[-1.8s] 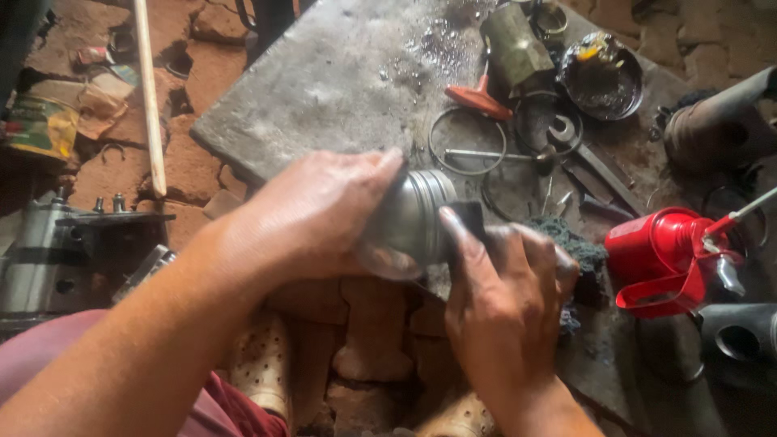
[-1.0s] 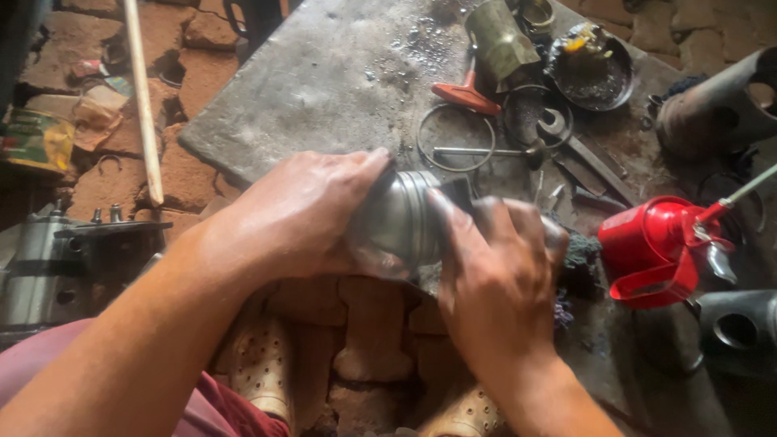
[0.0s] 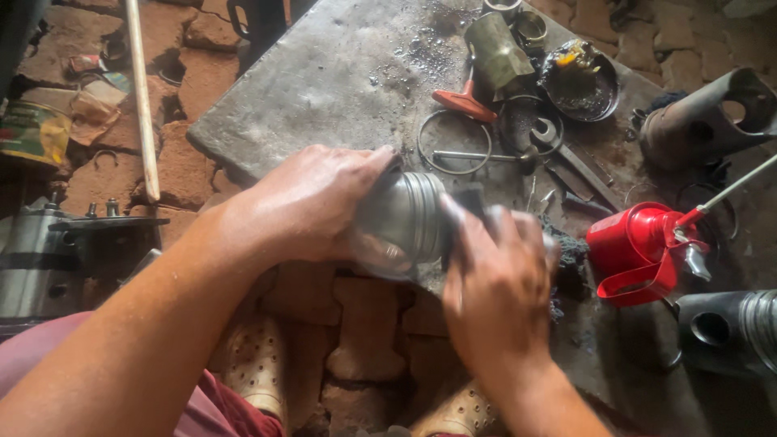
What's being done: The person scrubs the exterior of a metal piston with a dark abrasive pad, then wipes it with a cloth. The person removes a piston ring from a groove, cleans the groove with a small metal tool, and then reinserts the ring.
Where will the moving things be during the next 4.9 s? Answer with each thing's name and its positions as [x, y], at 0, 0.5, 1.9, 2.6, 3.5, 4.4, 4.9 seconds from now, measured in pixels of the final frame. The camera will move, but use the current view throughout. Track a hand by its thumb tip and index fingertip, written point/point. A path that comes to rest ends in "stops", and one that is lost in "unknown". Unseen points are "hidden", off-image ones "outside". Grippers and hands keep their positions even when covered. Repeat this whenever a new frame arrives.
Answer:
dark abrasive pad: [464, 211] [467, 221] [438, 254] [459, 229] [446, 236] stops
left hand: [390, 264]/[372, 182] [390, 272]/[379, 178] [396, 262]/[374, 180] [408, 265]/[370, 184] [388, 267]/[372, 186] [392, 266]/[369, 190] [394, 265]/[365, 193]
right hand: [458, 247]/[458, 211] [460, 259]/[458, 207] [431, 294]/[422, 244] [424, 240]/[448, 191] [423, 225]/[432, 218] [422, 232]/[428, 231] [419, 228]/[426, 230]

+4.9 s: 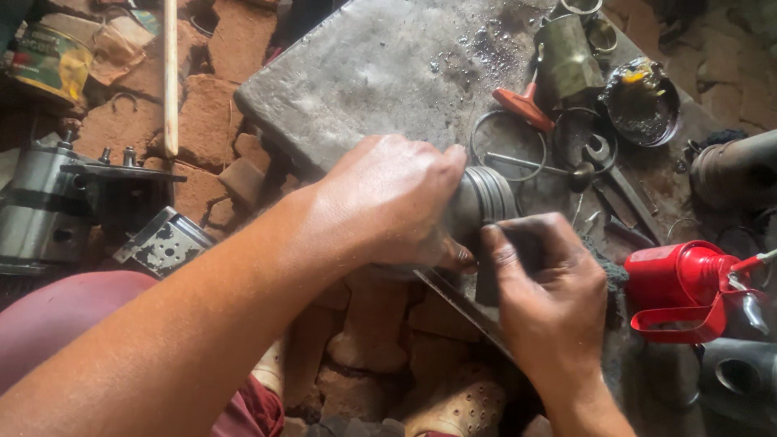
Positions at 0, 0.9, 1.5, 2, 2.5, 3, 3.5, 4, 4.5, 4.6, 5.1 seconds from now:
dark abrasive pad: [517, 250] [522, 250] [514, 233] [519, 223] [515, 244] [520, 256] [525, 251] [524, 245] [526, 273] [542, 269] [520, 277]
left hand: [453, 266]/[429, 183] [448, 265]/[435, 180] [442, 248]/[424, 188] [443, 249]/[429, 175] [439, 238]/[433, 180] [461, 252]/[423, 168] [466, 257]/[423, 188] [464, 258]/[426, 180] [472, 258]/[433, 168] [464, 256]/[419, 184] [475, 260]/[421, 172]
right hand: [489, 231]/[495, 234] [497, 236]/[502, 239] [493, 217]/[496, 221] [492, 208]/[494, 216] [490, 227]/[496, 233] [504, 236]/[513, 232] [502, 232]/[505, 230] [498, 227]/[505, 225] [500, 269]/[505, 259] [518, 265]/[525, 255] [499, 271]/[518, 244]

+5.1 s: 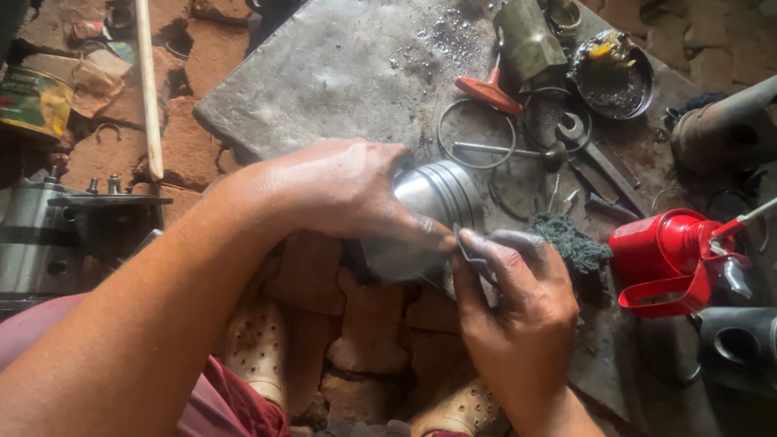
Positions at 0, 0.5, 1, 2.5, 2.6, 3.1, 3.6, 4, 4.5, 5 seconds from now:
silver grooved metal piston: [422, 211] [426, 210] [430, 205] [433, 247] [436, 237] [429, 234] [435, 241] [439, 243] stops
dark abrasive pad: [478, 262] [473, 245] [482, 233] [483, 244] [490, 241] [501, 226] [507, 238] [508, 238] [484, 238] [474, 254]
left hand: [436, 251]/[386, 172] [421, 274]/[398, 166] [416, 269]/[392, 173] [413, 272]/[442, 170] [397, 258]/[388, 207] [429, 186]/[415, 182] [436, 164]/[414, 195] [447, 160]/[422, 173] stops
right hand: [460, 259]/[471, 230] [459, 248]/[469, 219] [473, 236]/[466, 205] [491, 252]/[472, 230] [494, 250]/[475, 227] [487, 236]/[481, 214] [507, 248]/[487, 226] [505, 248]/[488, 227] [501, 243]/[486, 223] [495, 255]/[477, 234]

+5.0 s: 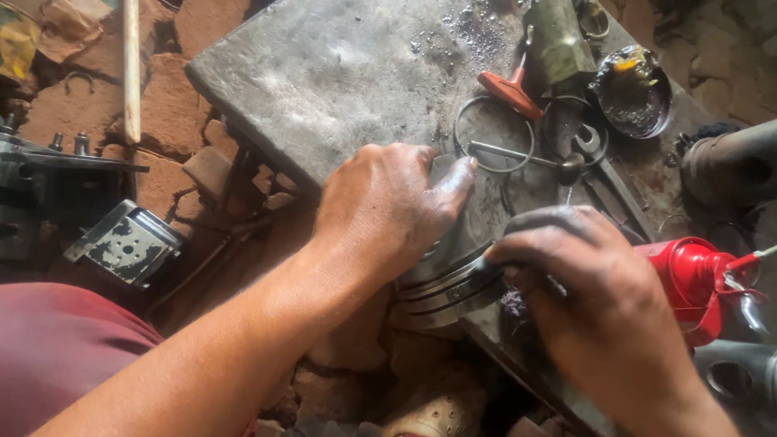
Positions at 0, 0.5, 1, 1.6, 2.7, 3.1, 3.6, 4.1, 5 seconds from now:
silver grooved metal piston: [454, 249] [455, 247] [454, 250] [454, 247] [441, 258] [447, 253] [436, 258] [456, 242] [453, 248]
dark abrasive pad: [495, 269] [503, 260] [495, 272] [514, 258] [479, 277] [496, 269] [474, 273] [530, 253] [515, 269]
left hand: [469, 166]/[438, 175] [473, 162]/[434, 179] [475, 165]/[434, 179] [476, 164]/[433, 183] [484, 166]/[435, 187] [485, 166]/[432, 188] [482, 167]/[434, 193] [506, 198]/[459, 182] [506, 194]/[468, 183]
right hand: [517, 274]/[502, 249] [526, 260]/[507, 237] [508, 270]/[498, 250] [524, 258]/[510, 237] [511, 303]/[477, 261] [517, 275]/[491, 241] [502, 296]/[470, 253] [546, 259]/[528, 229] [522, 267]/[505, 245]

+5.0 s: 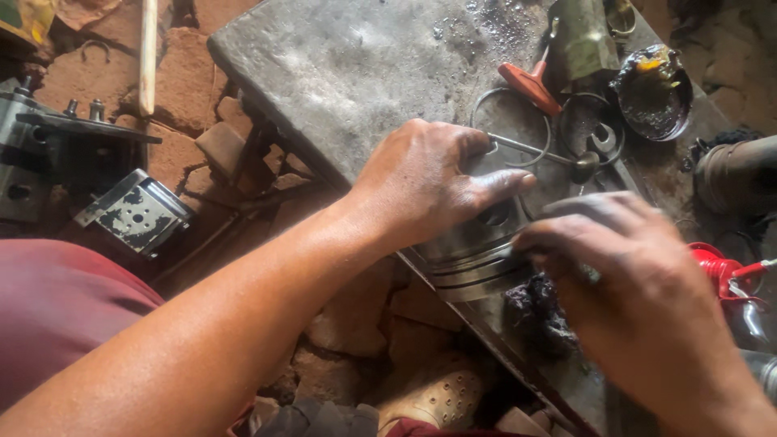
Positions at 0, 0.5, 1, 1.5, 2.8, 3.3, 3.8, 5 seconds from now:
silver grooved metal piston: [471, 235] [474, 234] [471, 239] [471, 233] [469, 231] [462, 236] [458, 244] [437, 251]
dark abrasive pad: [534, 257] [538, 246] [525, 254] [610, 232] [549, 251] [532, 261] [511, 269] [474, 255]
left hand: [529, 183]/[490, 172] [526, 184]/[488, 163] [534, 182]/[490, 159] [528, 182]/[490, 157] [530, 177]/[482, 163] [525, 184]/[463, 178] [521, 195]/[457, 181] [509, 193]/[464, 184]
right hand: [541, 256]/[526, 233] [550, 247]/[530, 224] [539, 258]/[523, 228] [588, 243]/[600, 206] [549, 262]/[539, 226] [550, 271]/[531, 234] [525, 283]/[507, 248] [487, 286]/[461, 260]

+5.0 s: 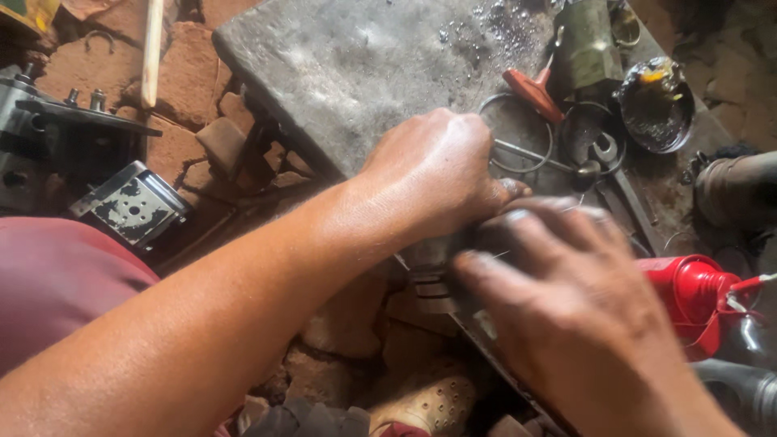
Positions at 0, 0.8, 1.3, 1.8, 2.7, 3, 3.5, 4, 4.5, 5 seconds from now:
silver grooved metal piston: [437, 252] [455, 246] [455, 247] [456, 250] [442, 248] [435, 253] [444, 249] [456, 237] [454, 244] [452, 251]
dark abrasive pad: [476, 257] [521, 272] [508, 275] [509, 275] [483, 276] [468, 276] [484, 282] [529, 262] [519, 260] [495, 272]
left hand: [511, 197]/[466, 186] [517, 196]/[466, 187] [517, 198]/[470, 186] [527, 195]/[465, 182] [507, 176]/[464, 176] [499, 177]/[464, 170] [493, 174]/[465, 174] [523, 169]/[473, 172] [502, 174]/[462, 176] [496, 173]/[462, 165]
right hand: [488, 289]/[463, 261] [541, 282]/[510, 231] [532, 289]/[501, 242] [534, 290]/[500, 246] [509, 294]/[472, 251] [493, 299]/[466, 263] [509, 296]/[472, 248] [547, 279]/[518, 231] [526, 269]/[511, 237] [513, 286]/[485, 251]

